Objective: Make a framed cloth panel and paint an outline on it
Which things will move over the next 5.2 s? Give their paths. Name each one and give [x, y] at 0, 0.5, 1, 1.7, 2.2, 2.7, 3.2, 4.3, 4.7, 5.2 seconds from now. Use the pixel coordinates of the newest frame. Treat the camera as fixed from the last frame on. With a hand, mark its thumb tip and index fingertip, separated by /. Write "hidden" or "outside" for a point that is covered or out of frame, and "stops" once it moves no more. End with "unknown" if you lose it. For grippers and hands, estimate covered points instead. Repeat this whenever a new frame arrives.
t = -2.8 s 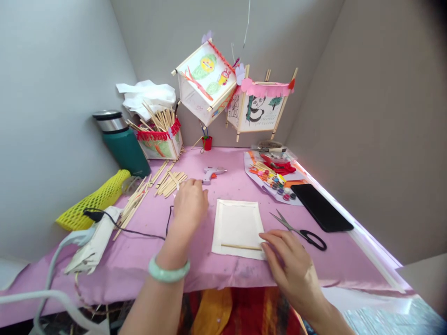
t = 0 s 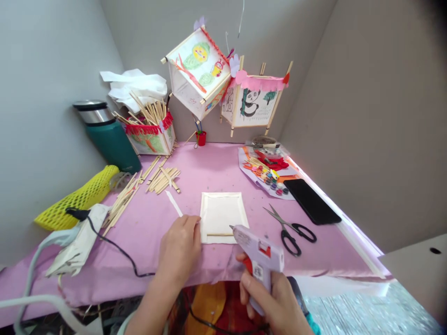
lavender hot glue gun: [259, 256] [230, 245] [225, 243] [231, 243] [235, 244] [234, 243] [245, 244] [274, 250] [277, 251] [279, 257]
left hand: [197, 225]/[201, 222] [200, 245]/[204, 243] [199, 246]/[203, 244] stops
right hand: [241, 267]/[237, 262] [221, 251]/[217, 270] [216, 249]/[214, 267] [221, 247]/[221, 268] [226, 248]/[226, 271] [225, 249]/[226, 274] [234, 247]/[237, 274] [261, 252]/[266, 290] [265, 252]/[270, 296] [266, 258]/[273, 308]

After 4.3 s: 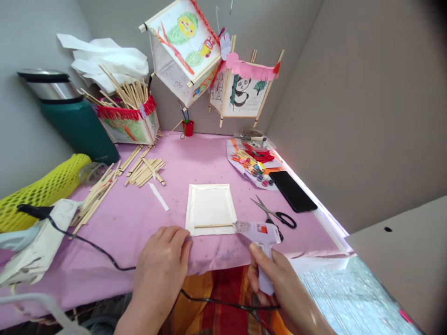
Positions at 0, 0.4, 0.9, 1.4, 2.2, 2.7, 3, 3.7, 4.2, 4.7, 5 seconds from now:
lavender hot glue gun: [261, 238] [263, 238] [265, 244] [234, 209] [169, 179] stops
left hand: [188, 240]/[189, 239] [188, 239]/[189, 238] [188, 240]/[189, 239] [231, 256]/[227, 234] [190, 219]/[192, 218] [201, 237]/[202, 243] [202, 231]/[203, 238] [204, 228]/[206, 229] [203, 227]/[208, 228] [203, 221]/[207, 226] [205, 219]/[206, 226]
right hand: [249, 241]/[253, 275] [252, 240]/[257, 281] [254, 246]/[259, 291] [228, 214]/[203, 217] [244, 235]/[239, 235] [243, 232]/[239, 236] [240, 229]/[241, 238] [238, 226]/[237, 230] [239, 225]/[237, 229] [237, 220]/[235, 223] [238, 217]/[235, 217]

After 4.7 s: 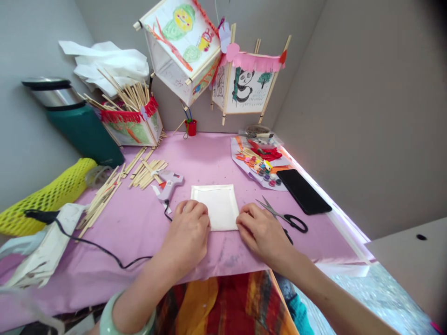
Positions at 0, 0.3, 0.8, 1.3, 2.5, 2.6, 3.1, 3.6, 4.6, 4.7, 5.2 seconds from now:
left hand: [205, 225]/[209, 230] [207, 222]/[209, 230] [206, 222]/[209, 230] [206, 223]/[208, 226] [187, 234]/[192, 235] [187, 233]/[192, 235] [187, 224]/[191, 222] [187, 225]/[193, 232] [207, 240]/[215, 231] [208, 239]/[216, 231] [213, 238]/[218, 226]
right hand: [241, 223]/[239, 227] [242, 220]/[239, 220] [244, 243]/[232, 235] [233, 234]/[225, 230] [230, 232]/[225, 232] [230, 232]/[225, 232] [229, 232]/[225, 232] [229, 232]/[227, 234] [231, 233]/[224, 231] [231, 232]/[224, 231] [235, 233]/[223, 222]

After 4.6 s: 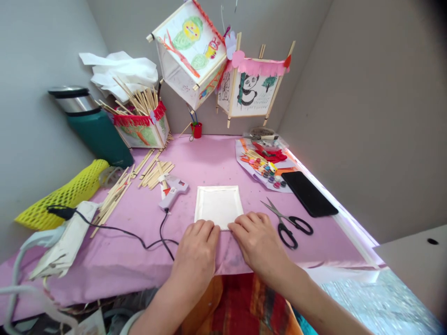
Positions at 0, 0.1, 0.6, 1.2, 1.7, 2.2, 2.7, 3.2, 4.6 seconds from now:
black-handled scissors: [286, 221] [286, 221] [286, 221] [286, 221] [286, 221] [286, 221] [284, 222] [294, 241] [272, 244]
left hand: [213, 239]/[220, 231] [213, 238]/[221, 230] [218, 237]/[223, 226] [226, 235]/[230, 230] [226, 235]/[231, 227] [235, 233]/[241, 231] stops
right hand: [236, 233]/[229, 231] [236, 232]/[229, 231] [240, 232]/[228, 222] [254, 221]/[245, 201] [256, 231]/[244, 211] [252, 228]/[250, 230] [285, 233]/[289, 223] [306, 257]/[297, 242] [285, 258]/[270, 242]

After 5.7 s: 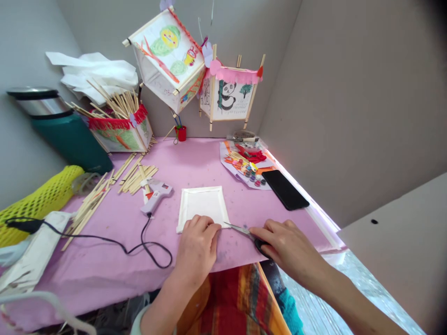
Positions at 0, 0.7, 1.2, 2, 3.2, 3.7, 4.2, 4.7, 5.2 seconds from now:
white framed cloth panel: [203, 207] [203, 207] [203, 207] [203, 207] [206, 213] [197, 213] [207, 220] stops
black-handled scissors: [252, 236] [249, 238] [259, 219] [261, 222] [258, 219] [256, 220] [265, 227] [282, 250] [266, 283]
left hand: [216, 230]/[223, 229] [216, 230]/[222, 229] [217, 230]/[222, 229] [213, 229]/[220, 218] [190, 194]/[194, 194] [172, 196]/[174, 189] [182, 213]/[179, 212] [230, 242]/[234, 241] [226, 238]/[231, 242]
right hand: [264, 242]/[253, 238] [257, 242]/[254, 242] [267, 227]/[257, 219] [270, 224]/[259, 217] [237, 230]/[237, 231] [255, 220]/[253, 218] [275, 235]/[274, 234] [290, 261]/[283, 248] [286, 294]/[256, 286]

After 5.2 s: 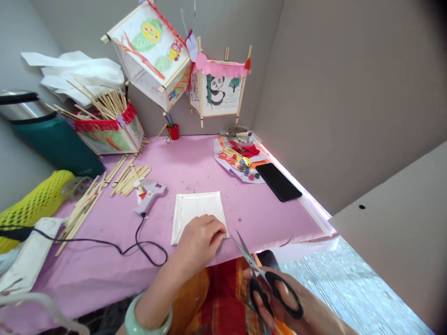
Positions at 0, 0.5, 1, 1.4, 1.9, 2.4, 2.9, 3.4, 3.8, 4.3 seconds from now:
black-handled scissors: [259, 273] [251, 270] [253, 272] [252, 270] [247, 263] [243, 259] [243, 260] [240, 257] [260, 239] [265, 207]
left hand: [220, 232]/[225, 236] [221, 234]/[226, 236] [221, 234]/[225, 236] [220, 233]/[225, 236] [220, 235]/[225, 237] [219, 235]/[225, 237] [217, 234]/[224, 237] [217, 235]/[225, 238] [201, 223]/[204, 222] [212, 244]/[223, 250]
right hand: [278, 281]/[250, 276] [266, 271]/[245, 279] [266, 271]/[248, 279] [264, 270]/[246, 277] [256, 259]/[240, 267] [250, 254]/[237, 265] [249, 255]/[237, 266] [245, 251]/[233, 261] [258, 247]/[255, 233] [252, 223]/[246, 220]

